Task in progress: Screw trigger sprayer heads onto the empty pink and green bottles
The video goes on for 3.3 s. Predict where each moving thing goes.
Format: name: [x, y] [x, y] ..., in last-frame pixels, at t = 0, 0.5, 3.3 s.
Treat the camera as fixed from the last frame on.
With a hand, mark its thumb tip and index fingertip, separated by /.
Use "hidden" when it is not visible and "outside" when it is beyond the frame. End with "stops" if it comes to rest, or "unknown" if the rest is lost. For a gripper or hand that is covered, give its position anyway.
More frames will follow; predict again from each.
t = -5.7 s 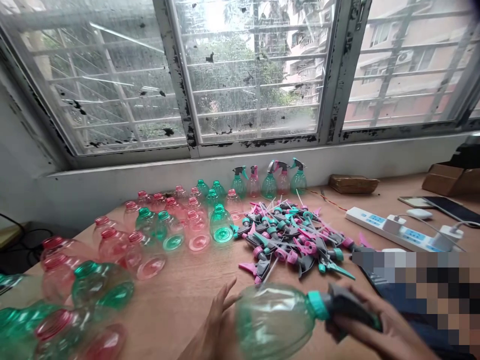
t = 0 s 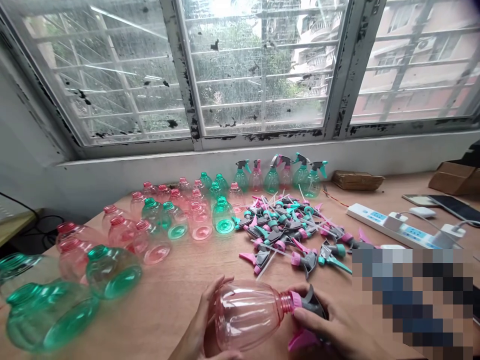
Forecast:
clear pink bottle: [251, 314] [261, 311] [263, 310]
pink and grey trigger sprayer head: [309, 310] [319, 314] [319, 309]
left hand: [239, 356]/[227, 279] [242, 350]/[230, 275] [225, 276]/[246, 268]
right hand: [293, 310]/[287, 298] [295, 316]/[296, 313] [301, 323]/[296, 312]

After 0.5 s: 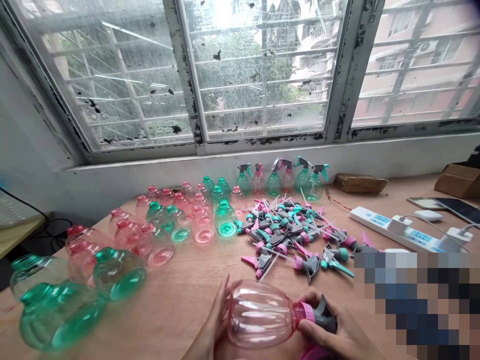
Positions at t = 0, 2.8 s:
left hand: [243, 353]/[231, 278] [227, 279]/[247, 272]

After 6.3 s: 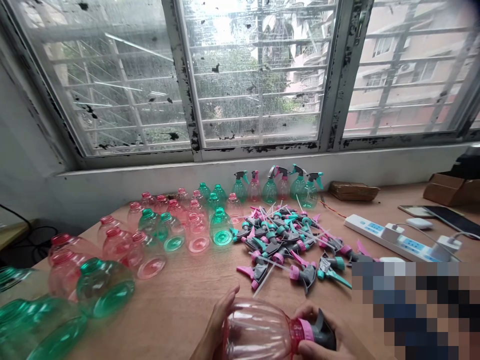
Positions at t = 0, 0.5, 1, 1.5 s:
left hand: [232, 328]/[236, 290] [229, 347]/[229, 289] [227, 308]/[242, 286] [221, 289]/[241, 287]

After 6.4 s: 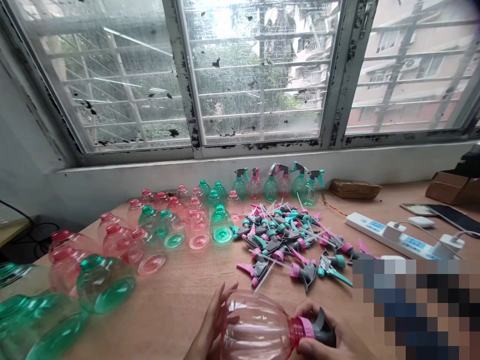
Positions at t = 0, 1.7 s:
left hand: [221, 330]/[226, 288] [229, 322]/[235, 283]

